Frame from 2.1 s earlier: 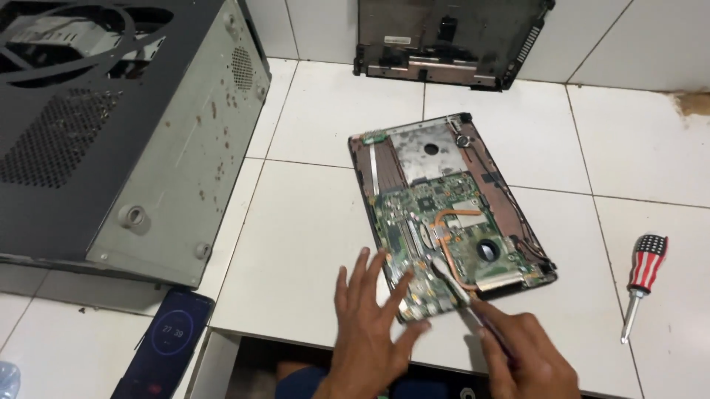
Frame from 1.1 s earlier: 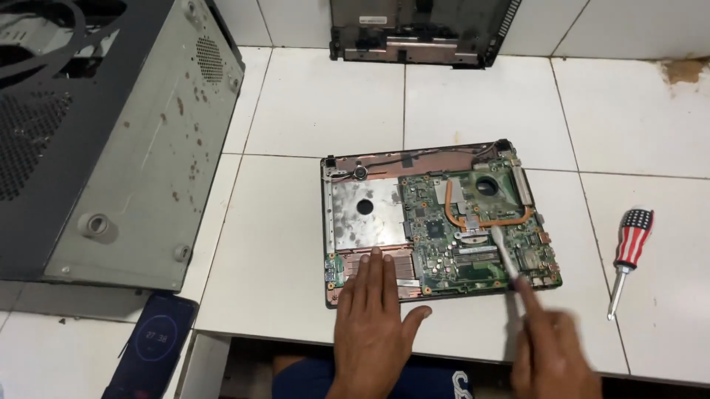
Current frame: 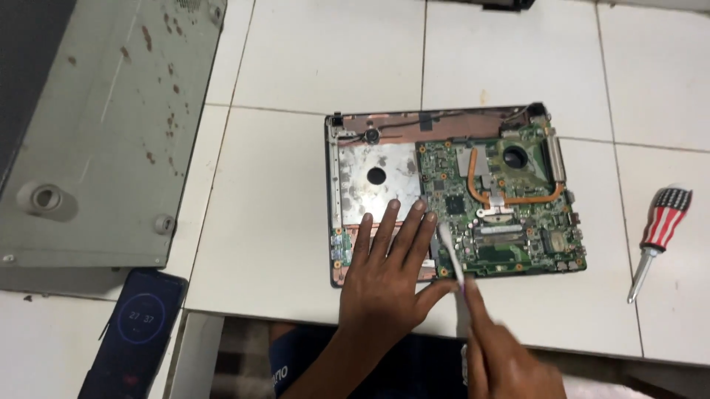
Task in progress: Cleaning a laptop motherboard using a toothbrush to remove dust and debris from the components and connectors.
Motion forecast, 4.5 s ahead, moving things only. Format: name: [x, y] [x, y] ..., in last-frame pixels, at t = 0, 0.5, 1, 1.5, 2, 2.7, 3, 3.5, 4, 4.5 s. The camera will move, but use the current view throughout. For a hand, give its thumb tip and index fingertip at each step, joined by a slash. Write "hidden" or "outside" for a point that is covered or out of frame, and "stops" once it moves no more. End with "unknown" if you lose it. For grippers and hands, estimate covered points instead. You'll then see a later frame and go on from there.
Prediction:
white and purple toothbrush: [458, 272] [451, 302] [452, 250] [458, 208] [463, 185] [514, 277] [499, 282] [477, 288] [498, 303] [522, 287]
right hand: [471, 336]/[472, 280] [465, 361]/[469, 306] [469, 313]/[463, 255] [467, 264]/[462, 213] [479, 222]/[467, 184] [553, 340]/[514, 286] [536, 329]/[518, 289] [514, 328]/[499, 285] [527, 343]/[511, 306] [553, 330]/[539, 291]

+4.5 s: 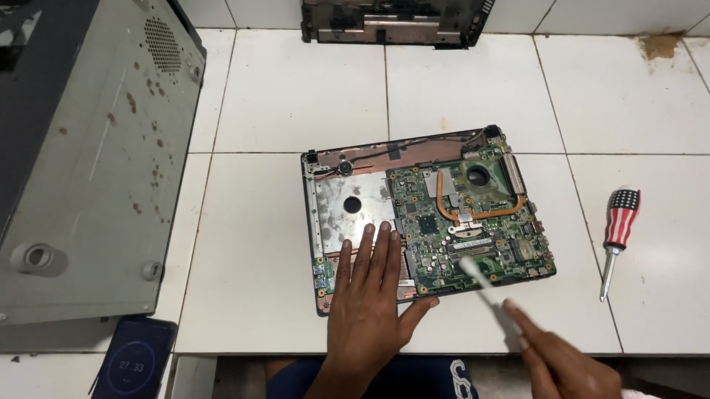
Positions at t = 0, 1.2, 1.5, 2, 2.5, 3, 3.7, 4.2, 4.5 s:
white and purple toothbrush: [497, 297] [522, 230] [548, 278] [501, 287] [457, 286] [456, 307] [530, 273] [520, 229] [539, 243]
right hand: [531, 336]/[512, 299] [558, 248]/[536, 234] [583, 304]/[569, 282] [533, 316]/[524, 290] [467, 327]/[465, 302] [469, 343]/[468, 310] [561, 315]/[547, 276] [543, 246]/[536, 231] [567, 251]/[564, 238]

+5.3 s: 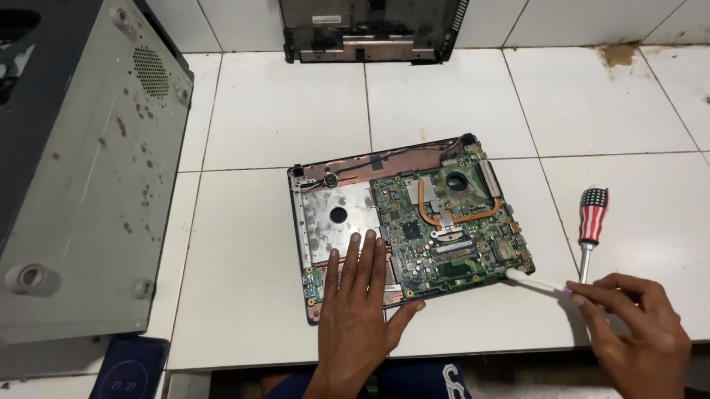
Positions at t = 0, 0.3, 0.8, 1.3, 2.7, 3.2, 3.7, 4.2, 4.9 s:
white and purple toothbrush: [552, 288] [559, 282] [569, 265] [526, 253] [511, 235] [482, 232] [445, 199] [420, 182] [406, 308]
left hand: [423, 301]/[382, 241] [423, 301]/[382, 241] [423, 302]/[381, 240] [425, 301]/[382, 239] [424, 301]/[381, 240] [423, 301]/[381, 240] [424, 301]/[380, 239] [423, 299]/[379, 239] [376, 315]/[377, 287]
right hand: [577, 299]/[570, 287] [578, 294]/[577, 281] [601, 271]/[601, 261] [559, 255]/[547, 243] [544, 240]/[534, 227] [505, 233]/[496, 224] [466, 202]/[456, 191] [440, 198]/[433, 183] [405, 337]/[403, 315]

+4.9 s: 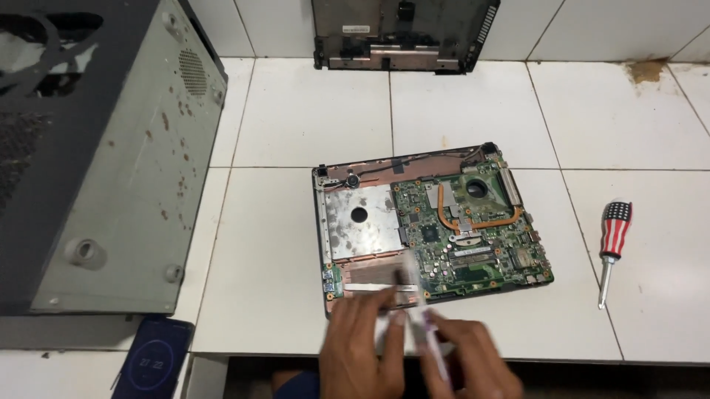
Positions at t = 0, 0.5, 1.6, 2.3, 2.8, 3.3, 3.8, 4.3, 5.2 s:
open laptop chassis with motherboard: [428, 228] [428, 228] [392, 238] [391, 232] stops
white and purple toothbrush: [425, 310] [347, 277] [324, 248] [342, 255] [329, 258] [340, 266] [341, 269] [351, 291] [346, 306]
American flag screwdriver: [611, 248] [611, 248] [611, 248] [611, 248] [560, 205] [517, 168] [521, 170] [521, 170] [517, 176]
left hand: [396, 314]/[397, 288] [341, 298]/[354, 260] [310, 278]/[322, 233] [321, 279]/[334, 251] [312, 291]/[321, 261] [338, 298]/[336, 271] [340, 290]/[339, 266] [351, 322]/[345, 301] [333, 327]/[341, 310]
right hand: [423, 338]/[422, 317] [526, 139]/[524, 112] [443, 147]/[452, 154] [480, 131]/[480, 114] [498, 118]/[507, 115] [457, 142]/[466, 142] [460, 142]/[467, 140] stops

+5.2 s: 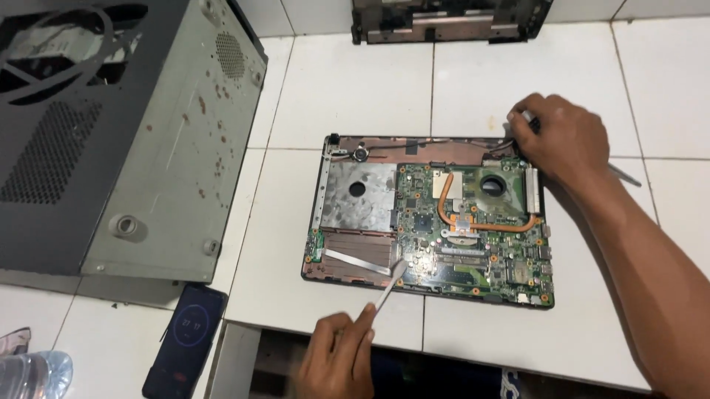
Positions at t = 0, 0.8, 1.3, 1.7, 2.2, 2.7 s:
white and purple toothbrush: [379, 301] [387, 288] [384, 291] [391, 284] [392, 267] [393, 230]
left hand: [366, 322]/[373, 306] [372, 312]/[384, 291] [371, 313]/[378, 292] [375, 304]/[385, 281] [370, 294]/[379, 264] [377, 257]/[388, 232]

